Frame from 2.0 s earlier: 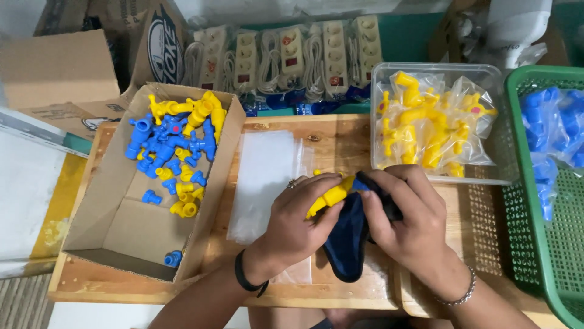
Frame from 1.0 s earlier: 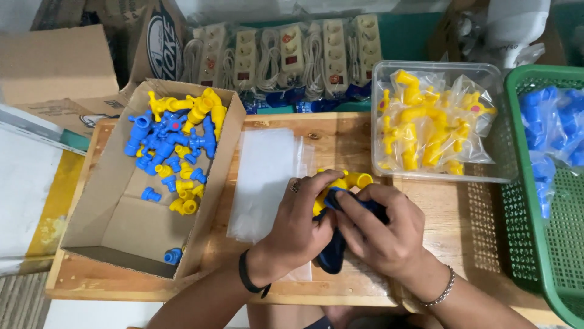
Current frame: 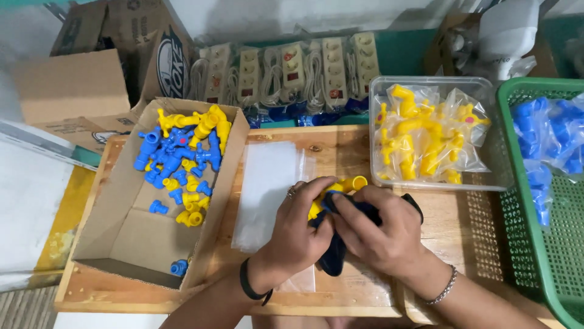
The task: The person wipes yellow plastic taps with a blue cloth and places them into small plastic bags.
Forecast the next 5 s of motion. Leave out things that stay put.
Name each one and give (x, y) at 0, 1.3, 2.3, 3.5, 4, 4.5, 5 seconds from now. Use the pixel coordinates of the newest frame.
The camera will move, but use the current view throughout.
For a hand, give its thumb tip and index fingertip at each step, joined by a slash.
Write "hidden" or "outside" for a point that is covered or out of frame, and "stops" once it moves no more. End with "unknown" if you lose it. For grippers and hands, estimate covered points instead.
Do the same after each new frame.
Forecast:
yellow plastic tap: (334, 189) (333, 186) (329, 178) (326, 196) (322, 193) (330, 194) (325, 187)
blue cloth with black trim: (336, 239) (351, 210) (331, 221) (341, 225) (335, 226) (342, 226) (334, 219)
left hand: (328, 211)/(330, 180) (316, 207)/(329, 179) (326, 194)/(328, 165) (336, 206)/(334, 188) (330, 203)/(328, 180) (335, 206)/(333, 183) (327, 202)/(331, 174)
right hand: (336, 213)/(337, 196) (336, 216)/(332, 200) (335, 199)/(335, 186) (354, 192)/(358, 178) (344, 201)/(344, 186) (360, 184)/(364, 173) (342, 199)/(342, 181)

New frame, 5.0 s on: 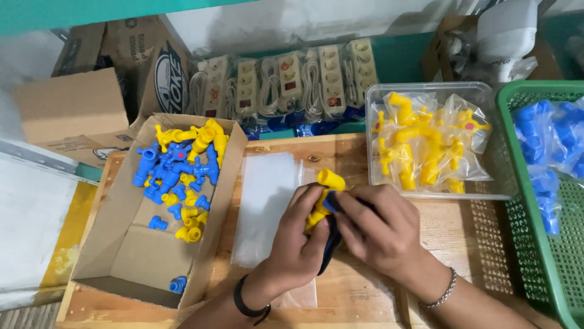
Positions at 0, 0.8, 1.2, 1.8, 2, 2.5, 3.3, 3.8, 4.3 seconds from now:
yellow plastic tap: (322, 201) (323, 208) (332, 211) (318, 204) (319, 204) (311, 197) (311, 201) (320, 200) (319, 197)
blue cloth with black trim: (332, 235) (334, 241) (345, 245) (333, 233) (333, 231) (342, 238) (336, 258) (336, 255) (333, 247)
left hand: (324, 217)/(329, 187) (330, 219)/(330, 196) (333, 223)/(339, 194) (320, 217)/(319, 191) (319, 217)/(316, 191) (313, 208)/(312, 188) (303, 219)/(309, 190) (320, 211)/(326, 192) (324, 211)/(319, 191)
right hand: (340, 214)/(339, 196) (343, 211)/(347, 200) (358, 200)/(356, 186) (341, 222)/(340, 204) (341, 224)/(340, 208) (366, 211)/(367, 194) (348, 225)/(349, 209) (345, 233)/(345, 215) (342, 221)/(352, 209)

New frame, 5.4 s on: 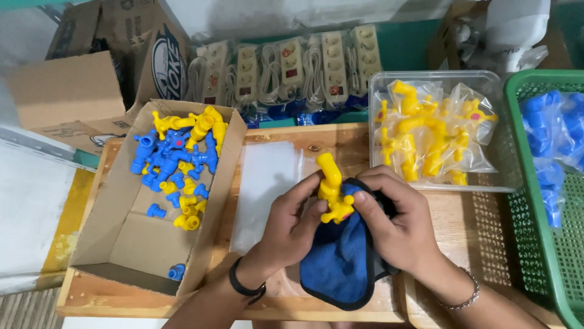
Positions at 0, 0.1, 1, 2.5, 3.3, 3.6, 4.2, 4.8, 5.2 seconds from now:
yellow plastic tap: (332, 190) (336, 195) (326, 187) (311, 188) (324, 196) (320, 197) (316, 193) (319, 192) (322, 198)
blue cloth with black trim: (344, 251) (349, 253) (337, 242) (332, 234) (339, 235) (342, 235) (336, 230) (333, 231) (338, 236)
left hand: (325, 203)/(331, 167) (331, 209)/(334, 182) (324, 202)/(336, 185) (323, 204)/(312, 176) (331, 210)/(324, 183) (327, 211)/(320, 190) (318, 208)/(308, 186) (312, 205)/(313, 186) (321, 212)/(323, 191)
right hand: (355, 195)/(352, 192) (360, 193)/(361, 186) (350, 211)/(353, 194) (339, 219)/(336, 203) (350, 213)/(348, 194) (351, 206)/(349, 190) (344, 202)/(344, 184) (341, 221)/(338, 205) (348, 214)/(345, 198)

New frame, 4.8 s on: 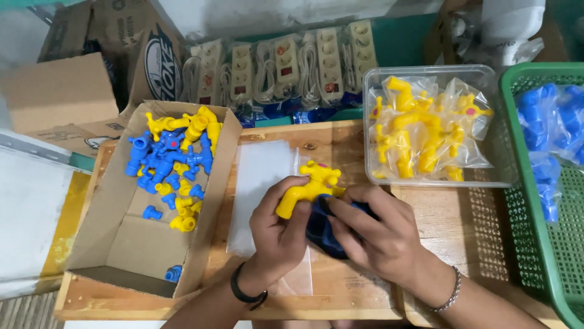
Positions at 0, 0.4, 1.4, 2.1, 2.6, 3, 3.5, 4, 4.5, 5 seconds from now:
yellow plastic tap: (311, 189) (315, 195) (308, 193) (309, 189) (322, 188) (324, 188) (322, 193) (327, 199) (321, 210) (323, 210)
blue cloth with black trim: (326, 228) (331, 233) (329, 229) (330, 234) (331, 237) (333, 240) (342, 228) (340, 238) (343, 246) (347, 241)
left hand: (304, 202)/(305, 184) (313, 209)/(316, 188) (310, 208)/(291, 194) (311, 209)/(295, 166) (320, 208)/(313, 183) (319, 207)/(314, 196) (322, 213)/(310, 185) (324, 209)/(324, 191) (338, 218)/(324, 192) (342, 216)/(325, 188)
right hand: (334, 218)/(331, 202) (340, 210)/(337, 194) (340, 202)/(340, 186) (343, 213)/(348, 198) (339, 212)/(342, 197) (335, 218)/(337, 202) (360, 196)/(365, 182) (352, 206)/(351, 185) (357, 200)/(356, 188) (362, 187)/(360, 183)

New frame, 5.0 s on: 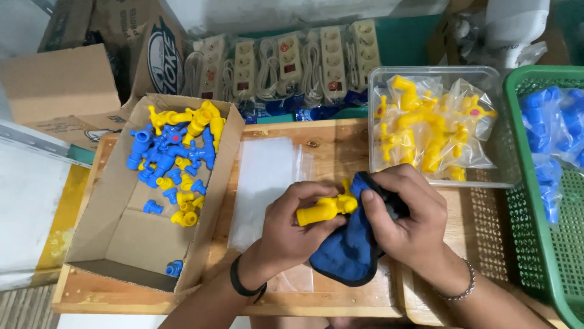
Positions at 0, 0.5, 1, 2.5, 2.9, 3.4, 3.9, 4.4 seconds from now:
yellow plastic tap: (329, 207) (338, 198) (333, 197) (327, 203) (326, 200) (327, 196) (332, 193) (336, 195)
blue cloth with black trim: (353, 239) (355, 240) (348, 241) (348, 233) (343, 234) (341, 234) (330, 240) (335, 240)
left hand: (347, 214)/(332, 186) (342, 210)/(347, 194) (335, 211)/(342, 190) (340, 215)/(326, 191) (336, 210)/(324, 190) (333, 207)/(326, 185) (317, 207)/(321, 187) (324, 208)/(325, 189)
right hand: (370, 185)/(367, 182) (370, 198)/(371, 188) (357, 202)/(362, 188) (359, 206)/(362, 187) (352, 210)/(356, 192) (352, 205)/(358, 190) (332, 220)/(333, 203) (335, 217)/(341, 202)

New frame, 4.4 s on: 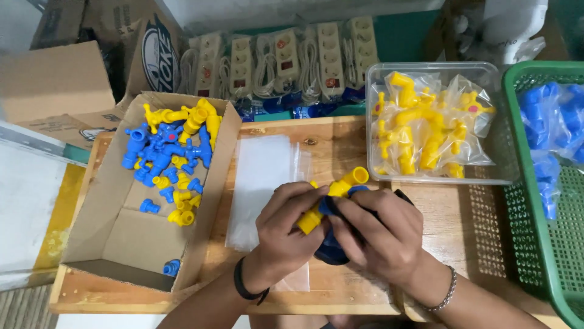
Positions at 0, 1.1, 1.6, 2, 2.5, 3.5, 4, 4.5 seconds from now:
yellow plastic tap: (334, 193) (327, 202) (323, 196) (326, 198) (329, 204) (321, 206) (328, 203) (326, 196)
blue cloth with black trim: (333, 239) (340, 233) (338, 246) (338, 256) (347, 238) (342, 244) (343, 253) (335, 249)
left hand: (322, 206)/(323, 187) (333, 210)/(332, 190) (327, 207)/(329, 181) (327, 206)/(339, 187) (333, 208)/(341, 185) (339, 220)/(324, 184) (317, 206)/(328, 183) (317, 199)/(327, 193)
right hand: (333, 215)/(339, 201) (346, 208)/(350, 193) (348, 212)/(349, 198) (342, 218)/(347, 207) (366, 207)/(371, 191) (351, 205)/(349, 192) (358, 197)/(360, 184) (343, 219)/(338, 203)

